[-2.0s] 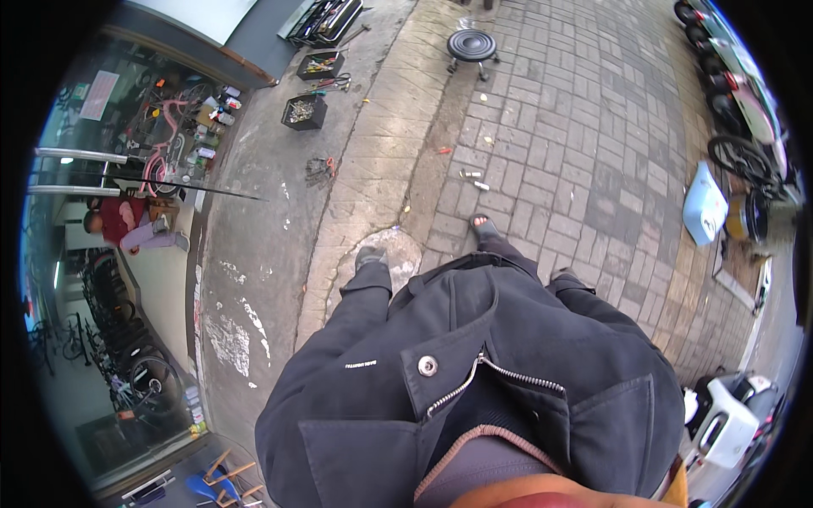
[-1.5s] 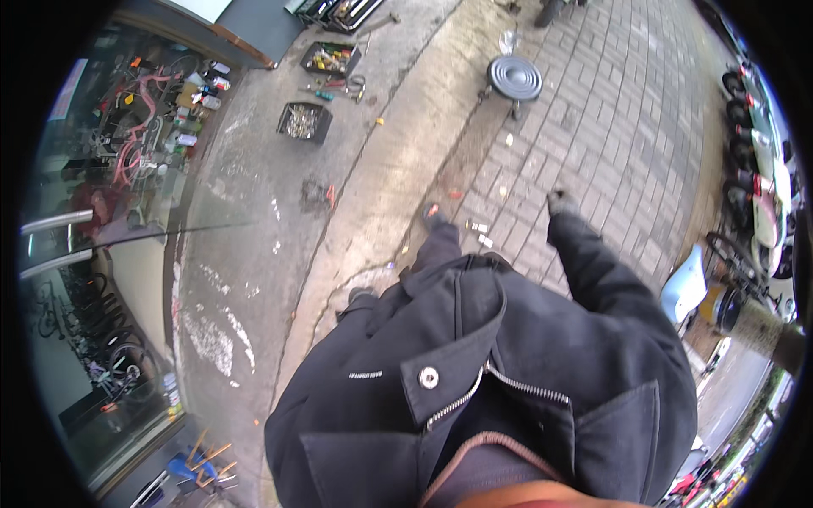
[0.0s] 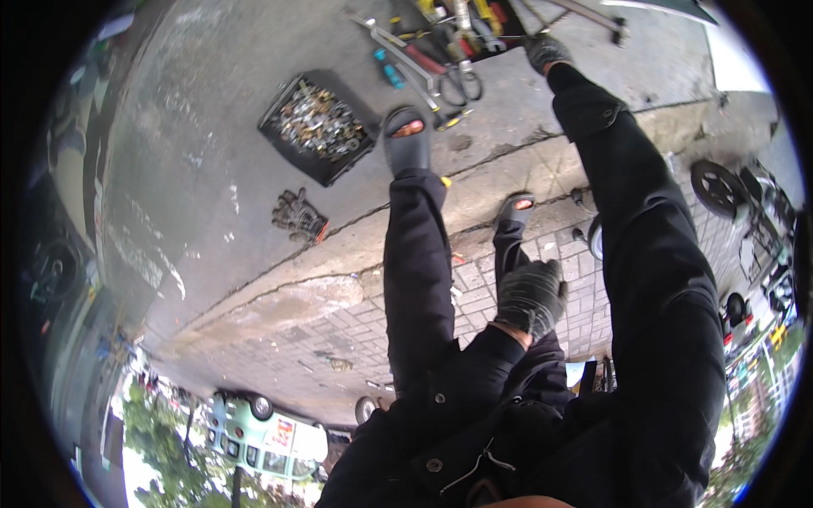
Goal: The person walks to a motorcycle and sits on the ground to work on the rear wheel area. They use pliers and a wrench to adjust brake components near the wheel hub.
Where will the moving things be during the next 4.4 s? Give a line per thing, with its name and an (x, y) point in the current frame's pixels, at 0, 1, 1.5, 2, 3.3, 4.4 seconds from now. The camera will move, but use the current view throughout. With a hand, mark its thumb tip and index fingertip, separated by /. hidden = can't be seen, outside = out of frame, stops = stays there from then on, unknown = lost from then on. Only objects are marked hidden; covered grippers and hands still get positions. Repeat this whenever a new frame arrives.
small silver wrench: (516, 37) (444, 449) (348, 469) (307, 462) (310, 450) (298, 452)
left hand: (564, 282)/(554, 273) (451, 451)/(451, 438) (354, 473)/(354, 465) (317, 461)/(318, 455) (318, 451)/(319, 447) (300, 454)/(301, 452)
right hand: (515, 36)/(531, 40) (446, 463)/(444, 453) (342, 471)/(345, 465) (313, 468)/(311, 461) (315, 452)/(313, 450) (296, 453)/(296, 450)

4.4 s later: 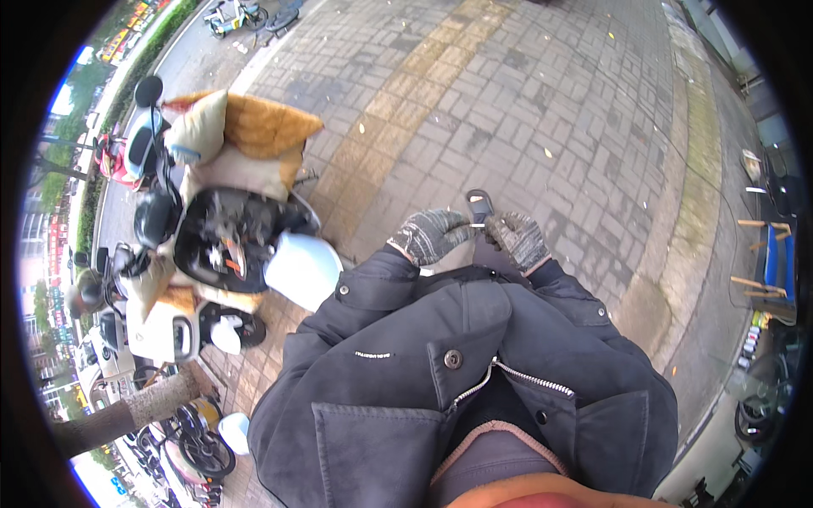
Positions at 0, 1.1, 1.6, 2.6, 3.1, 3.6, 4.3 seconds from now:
small silver wrench: (476, 225) (299, 6) (216, 40) (168, 103) (160, 125) (171, 163) hidden
left hand: (468, 234)/(464, 225) (292, 8)/(295, 10) (220, 44)/(221, 46) (160, 114)/(162, 116) (150, 147)/(152, 150) (159, 172)/(161, 174) (161, 171)/(165, 176)
right hand: (487, 223)/(487, 230) (301, 1)/(304, 7) (216, 39)/(218, 44) (169, 101)/(169, 103) (158, 129)/(160, 128) (170, 168)/(173, 164) (165, 172)/(167, 172)

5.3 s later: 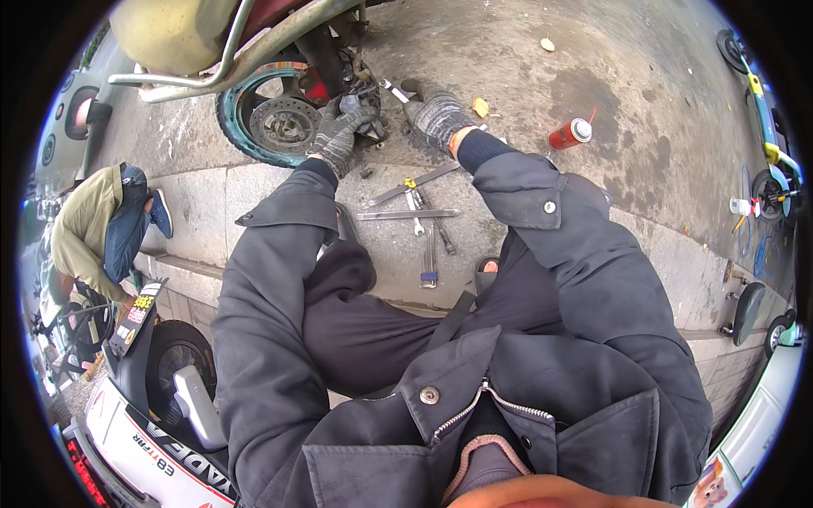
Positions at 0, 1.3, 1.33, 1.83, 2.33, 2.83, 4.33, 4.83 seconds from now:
small silver wrench: (399, 94) (380, 95) (379, 97) (391, 91) (399, 91) (396, 82) (396, 92) (409, 85)
left hand: (369, 111)/(355, 96) (367, 106)/(339, 88) (366, 106)/(338, 88) (380, 98)/(352, 85) (380, 100)/(354, 85) (389, 103)/(355, 88) stops
right hand: (404, 102)/(401, 93) (381, 112)/(383, 103) (381, 114)/(384, 104) (388, 105)/(396, 102) (395, 102)/(405, 102) (409, 93)/(412, 84) (402, 114)/(412, 106) (413, 105)/(422, 99)

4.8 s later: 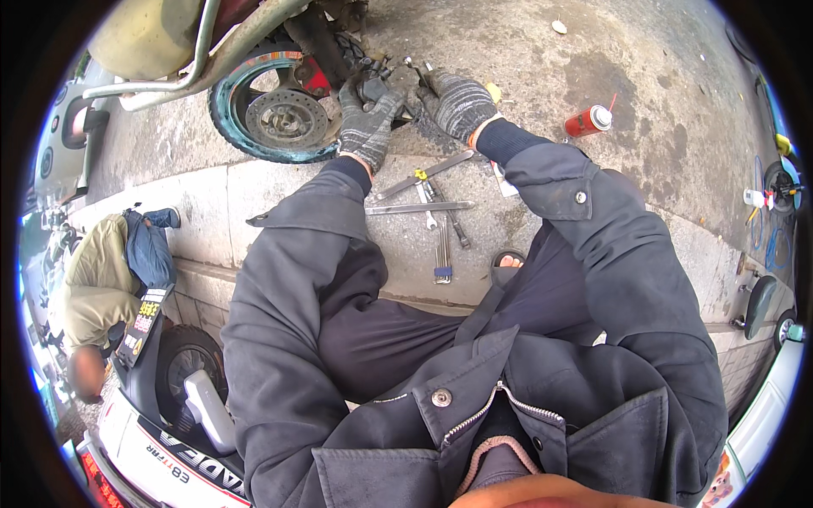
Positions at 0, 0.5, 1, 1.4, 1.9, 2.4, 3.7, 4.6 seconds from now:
small silver wrench: (417, 71) (461, 169) (463, 176) (465, 182) (467, 191) stops
long flat steel pry bar: (419, 207) (419, 207) (419, 207) (425, 212) (507, 160) (462, 186) (511, 133) (520, 128)
black brake caliper: (380, 94) (376, 97) (387, 100) (390, 97) (413, 87) (413, 87) (425, 77) (434, 72)
left hand: (399, 94)/(359, 75) (343, 73)/(366, 75) (362, 76)/(380, 79) (365, 71)/(384, 72) (389, 57)/(403, 66) (396, 56)/(398, 68) (388, 55)/(416, 67) (406, 60)/(440, 51)
right hand: (421, 92)/(430, 85) (473, 175)/(471, 167) (442, 212)/(444, 197) (455, 224)/(454, 218) (532, 241)/(525, 226) (495, 248)/(493, 227) (542, 164)/(548, 152) (540, 145)/(556, 138)

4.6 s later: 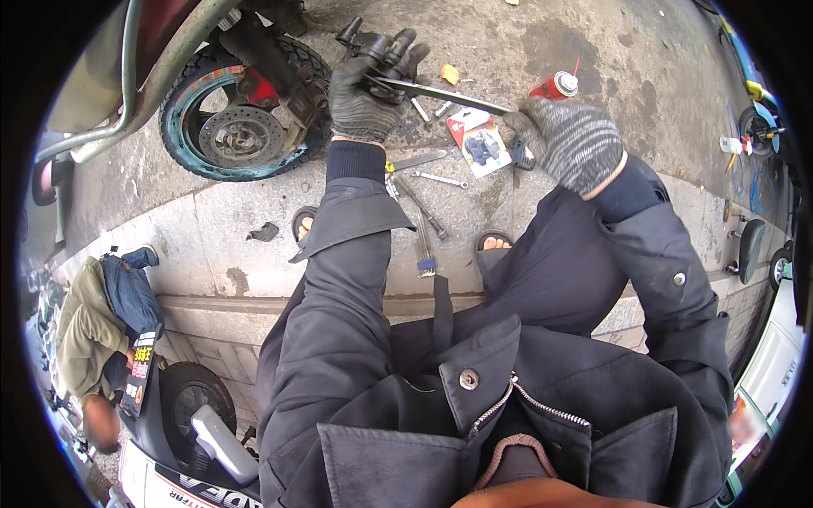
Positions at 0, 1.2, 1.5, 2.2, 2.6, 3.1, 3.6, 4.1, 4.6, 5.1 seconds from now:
long flat steel pry bar: (483, 105) (441, 147) (453, 172) (431, 212) (357, 215) (341, 210) (395, 192) (393, 180) (404, 179) (438, 150)
black brake caliper: (384, 61) (355, 75) (367, 72) (378, 64) (340, 84) (325, 85) (376, 67) (376, 67) (374, 67) (381, 63)
left hand: (351, 53)/(387, 38) (307, 72)/(350, 47) (314, 70)/(358, 46) (305, 66)/(372, 44) (275, 105)/(339, 67) (273, 106)/(341, 72) (311, 104)/(387, 73) (501, 179)/(549, 143) (452, 128)/(518, 101) (310, 67)/(389, 37)
right hand: (507, 120)/(523, 111) (454, 172)/(460, 141) (491, 203)/(512, 195) (466, 128)/(447, 91) (407, 140)/(393, 110) (394, 145)/(378, 116) (405, 140)/(389, 112) (415, 138)/(398, 116) (419, 139)/(402, 117) (463, 111)/(436, 92)

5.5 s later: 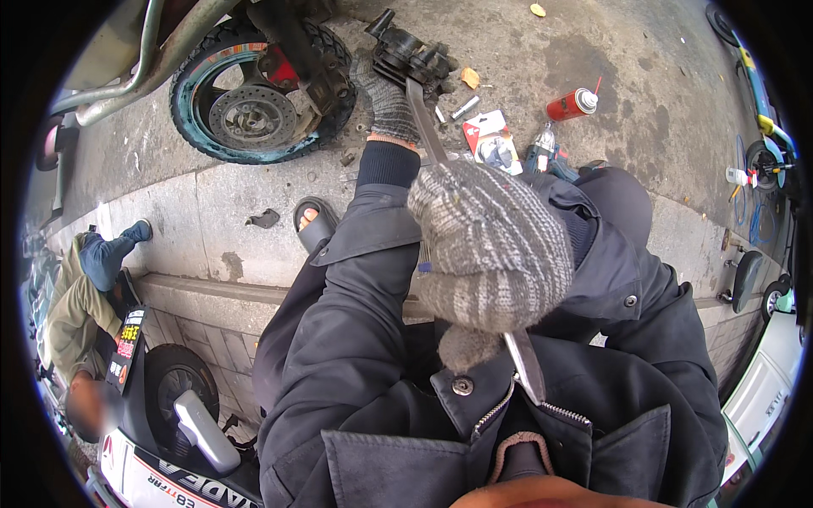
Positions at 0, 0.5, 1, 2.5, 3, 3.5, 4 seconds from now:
long flat steel pry bar: (457, 197) (449, 174) (510, 29) (504, 57) (494, 76) (498, 61) (458, 90)
black brake caliper: (408, 57) (407, 58) (410, 61) (398, 55) (397, 57) (392, 56) (387, 66)
left hand: (335, 54)/(397, 33) (348, 55)/(393, 38) (387, 49)/(416, 36) (418, 80)/(424, 47) (424, 86)/(413, 51) (429, 87)/(427, 76) (341, 63)/(374, 49)
right hand: (507, 174)/(480, 140) (532, 77)/(476, 59) outside/(509, 3) (498, 62)/(522, 41) (499, 89)/(509, 72) (488, 70)/(516, 57) (445, 88)/(466, 89)

